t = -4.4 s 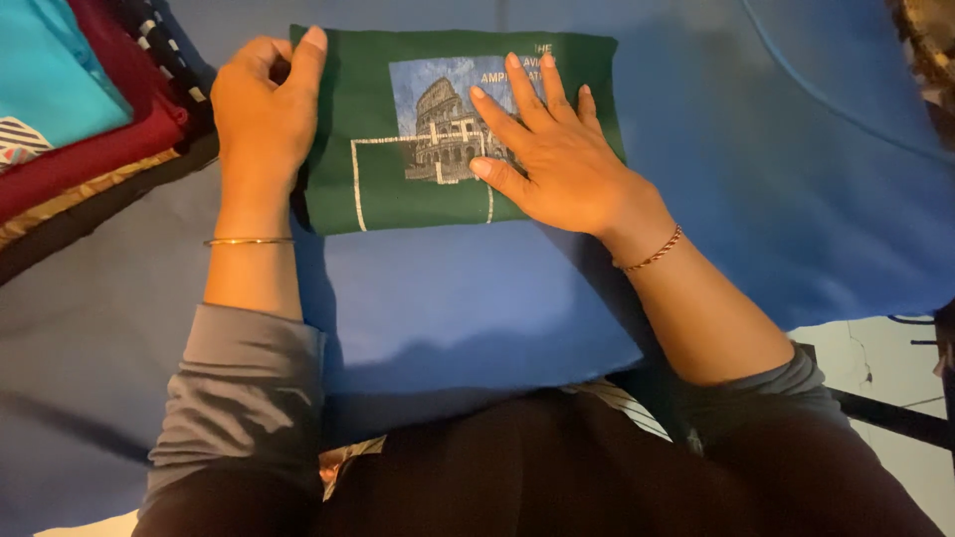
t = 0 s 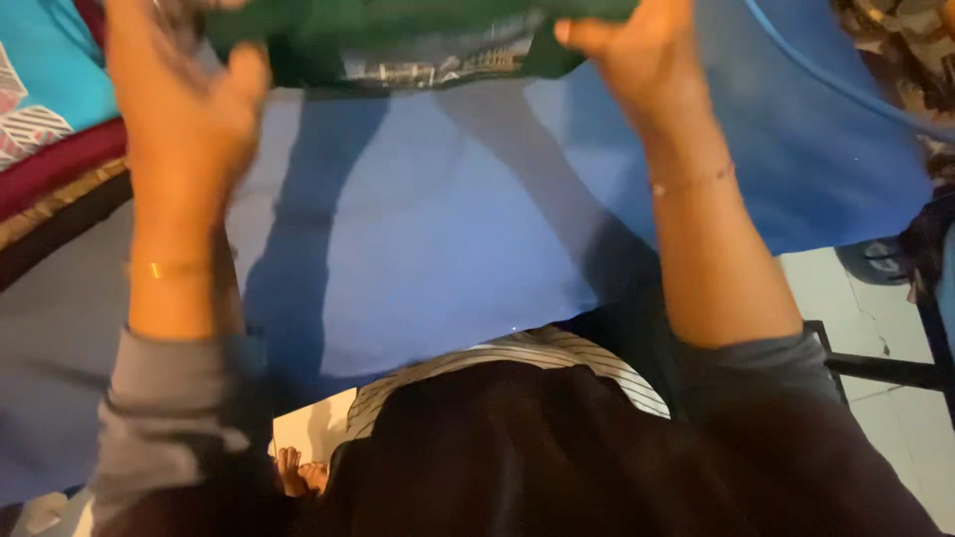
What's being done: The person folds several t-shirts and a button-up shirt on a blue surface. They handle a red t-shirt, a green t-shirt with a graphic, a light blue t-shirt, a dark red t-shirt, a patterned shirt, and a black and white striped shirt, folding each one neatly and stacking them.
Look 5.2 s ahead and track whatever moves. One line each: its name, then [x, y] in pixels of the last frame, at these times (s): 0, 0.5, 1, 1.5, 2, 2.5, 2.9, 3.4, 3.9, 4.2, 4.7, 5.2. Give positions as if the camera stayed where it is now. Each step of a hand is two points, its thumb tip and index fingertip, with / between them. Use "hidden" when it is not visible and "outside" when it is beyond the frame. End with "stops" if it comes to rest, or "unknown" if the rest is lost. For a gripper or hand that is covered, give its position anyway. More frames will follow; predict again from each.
green t-shirt with Colosseum graphic: [418, 42] [434, 110] [435, 110] [428, 116] [435, 103] [449, 90] [444, 90] [437, 61] outside outside outside outside
left hand: [242, 82]/[232, 29] [336, 217]/[342, 188] [354, 228]/[342, 206] [453, 149]/[428, 57] [330, 201]/[338, 165] outside [365, 68]/[323, 13] [261, 27]/outside outside outside outside outside
right hand: [555, 21]/[591, 11] [560, 206]/[558, 173] [548, 213]/[555, 191] [463, 131]/[497, 41] [550, 180]/[543, 132] outside [463, 87]/[468, 17] outside outside outside outside [357, 12]/outside

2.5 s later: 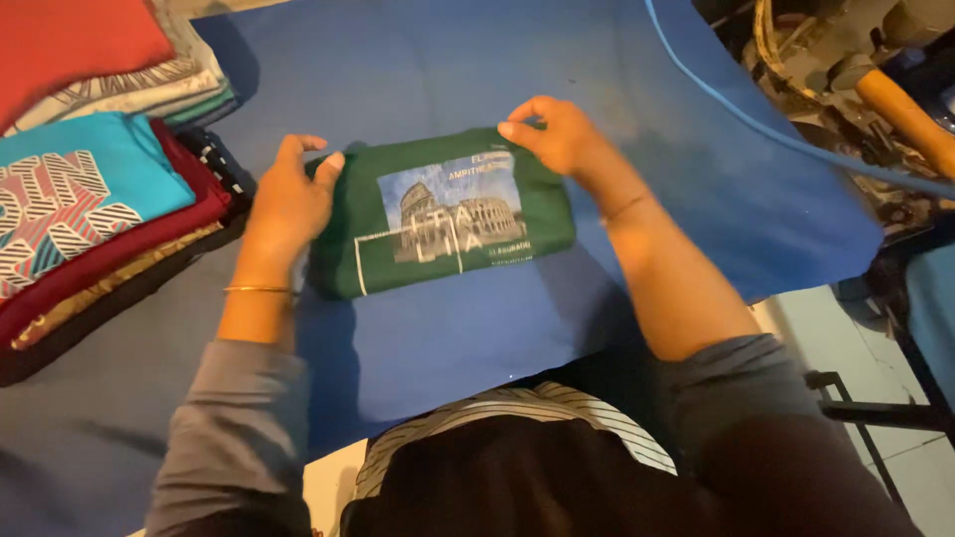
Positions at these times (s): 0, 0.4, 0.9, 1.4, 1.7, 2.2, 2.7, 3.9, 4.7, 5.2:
green t-shirt with Colosseum graphic: [445, 210] [441, 212] [436, 197] [406, 124] [408, 116] [397, 108] [402, 121] stops
light blue printed t-shirt: [67, 197] [67, 197] [67, 197] [67, 197] [67, 197] [67, 197] [67, 197] [426, 214] [421, 226] [449, 289]
left hand: [335, 160]/[319, 148] [389, 198]/[365, 176] [330, 182]/[337, 156] [310, 111]/[317, 99] [311, 106]/[314, 88] [366, 102]/[345, 81] [234, 150]/[149, 58] [367, 209]/[326, 186] [375, 267]/[310, 184] [363, 367]/[378, 335]
right hand: [505, 129]/[515, 118] [449, 199]/[450, 166] [508, 151]/[497, 122] [476, 83]/[471, 72] [481, 81]/[477, 65] [397, 105]/[404, 79] [384, 171]/[381, 129] [495, 193]/[522, 145] [551, 219]/[549, 201] [565, 282]/[556, 270]

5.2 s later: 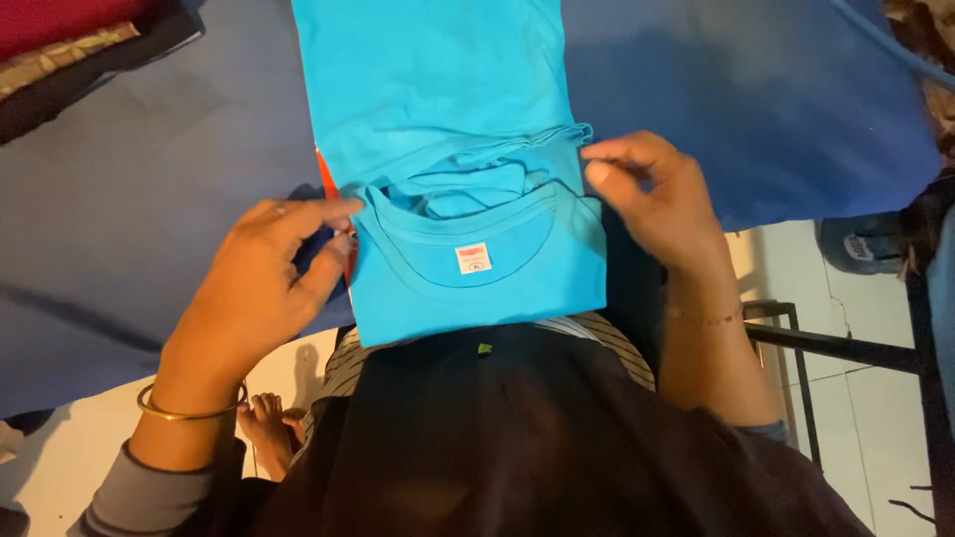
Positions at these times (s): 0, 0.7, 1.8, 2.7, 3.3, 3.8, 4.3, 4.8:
light blue printed t-shirt: [448, 164] [445, 172] [442, 182] [442, 104] [438, 99] [442, 114] [461, 3] [459, 96]
left hand: [340, 243]/[359, 207] [355, 227]/[363, 185] [359, 194]/[378, 167] [363, 99]/[347, 130] [320, 12]/[307, 15] [330, 25]/[300, 24] outside [386, 166]/[398, 143]
right hand: [595, 171]/[586, 155] [567, 172]/[563, 144] [487, 203]/[471, 149] [615, 70]/[569, 119] [531, 29]/outside [524, 37]/[551, 19] [615, 7]/outside [584, 151]/[575, 129]

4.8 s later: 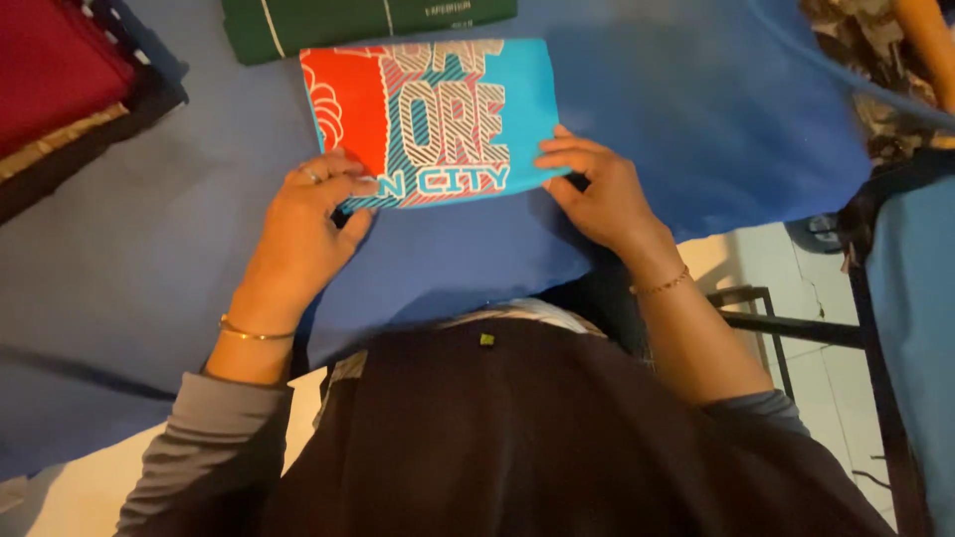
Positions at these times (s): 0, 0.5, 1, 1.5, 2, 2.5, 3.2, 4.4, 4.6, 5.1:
light blue printed t-shirt: [433, 122] [433, 128] [431, 126] [434, 96] [411, 113] outside outside outside stops
dark red t-shirt: [52, 67] [52, 67] [52, 67] [52, 67] [52, 67] [52, 67] [52, 67] outside [51, 66] [429, 130]
left hand: [369, 215]/[378, 194] [376, 226]/[376, 212] [431, 227]/[422, 133] [357, 179]/[351, 158] [338, 126]/[335, 112] outside outside outside [153, 156]/[107, 61] [376, 173]/[356, 129]
right hand: [548, 184]/[538, 166] [546, 203]/[540, 180] [451, 162]/[463, 88] [542, 147]/[530, 127] [502, 94]/[508, 35] outside outside [387, 139]/[363, 126] [415, 36]/[341, 63] [518, 120]/[546, 50]

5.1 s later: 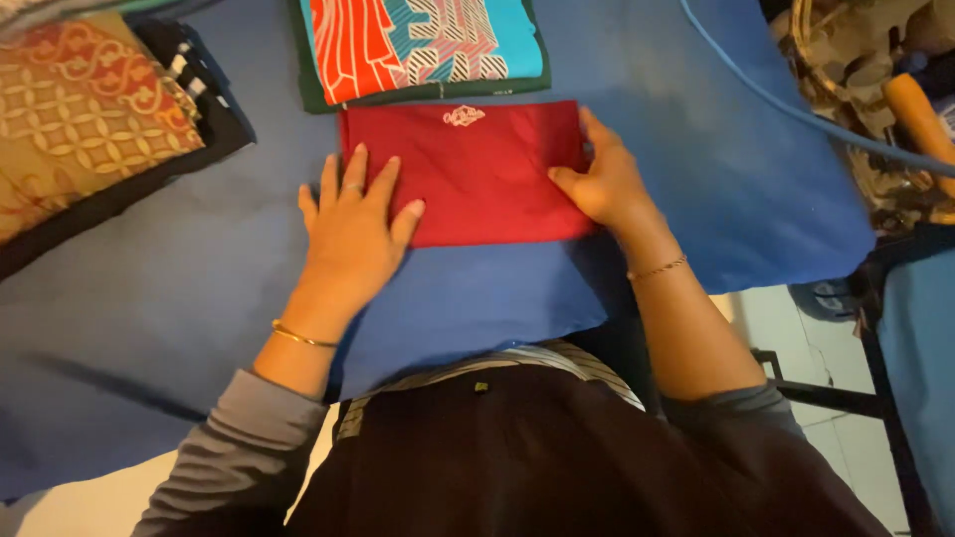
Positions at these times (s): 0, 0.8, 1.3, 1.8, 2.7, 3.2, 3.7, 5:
dark red t-shirt: [466, 173] [458, 180] [471, 240] [472, 227] [465, 240] [472, 239] [475, 232] [475, 158]
left hand: [421, 207]/[406, 167] [416, 218]/[301, 122] [393, 336]/[430, 301] [397, 331]/[425, 286] [384, 354]/[427, 310] [366, 358]/[427, 322] [368, 317]/[426, 281] [374, 123]/[366, 146]
right hand: [549, 170]/[578, 111] [529, 165]/[525, 171] [574, 341]/[557, 320] [603, 301]/[577, 246] [552, 219]/[551, 190] [487, 271]/[473, 224] [486, 271]/[473, 224] [561, 115]/[556, 95]

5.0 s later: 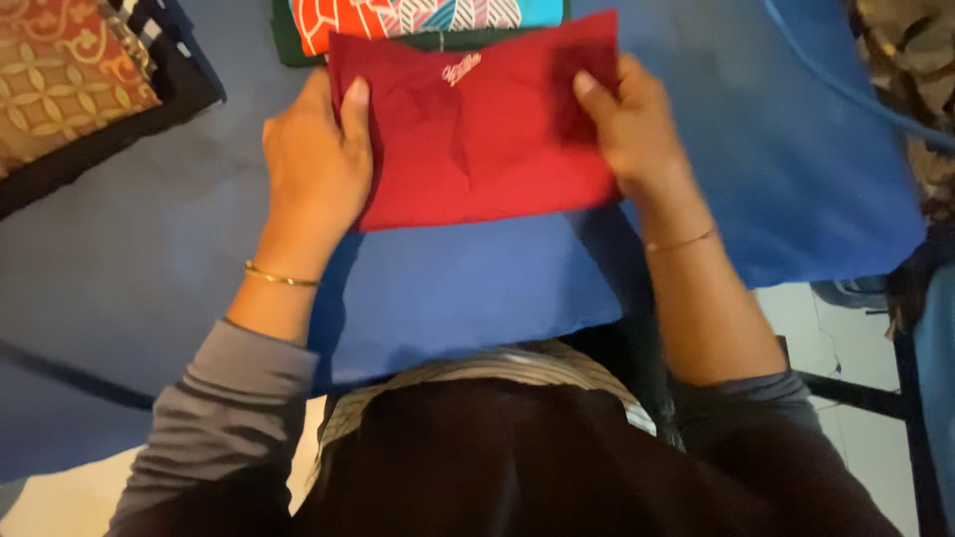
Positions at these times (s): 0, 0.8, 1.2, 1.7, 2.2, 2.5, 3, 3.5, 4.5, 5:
dark red t-shirt: [477, 131] [466, 140] [465, 135] [461, 143] [459, 138] [460, 139] [458, 143] [454, 139] [467, 141] [452, 161]
left hand: [355, 90]/[348, 117] [339, 104]/[354, 58] [346, 99]/[348, 43] [463, 149]/[427, 83] [459, 146]/[424, 80] [460, 148]/[424, 80] [458, 145]/[423, 79] [289, 82]/[283, 138] [357, 107]/[330, 99] [334, 239]/[377, 197]
right hand: [579, 84]/[574, 59] [587, 90]/[587, 47] [574, 87]/[575, 48] [480, 143]/[514, 67] [592, 128]/[598, 112] [581, 154]/[596, 118] [563, 134]/[578, 77] [492, 145]/[522, 76] [548, 93]/[569, 68] [583, 189]/[571, 170]

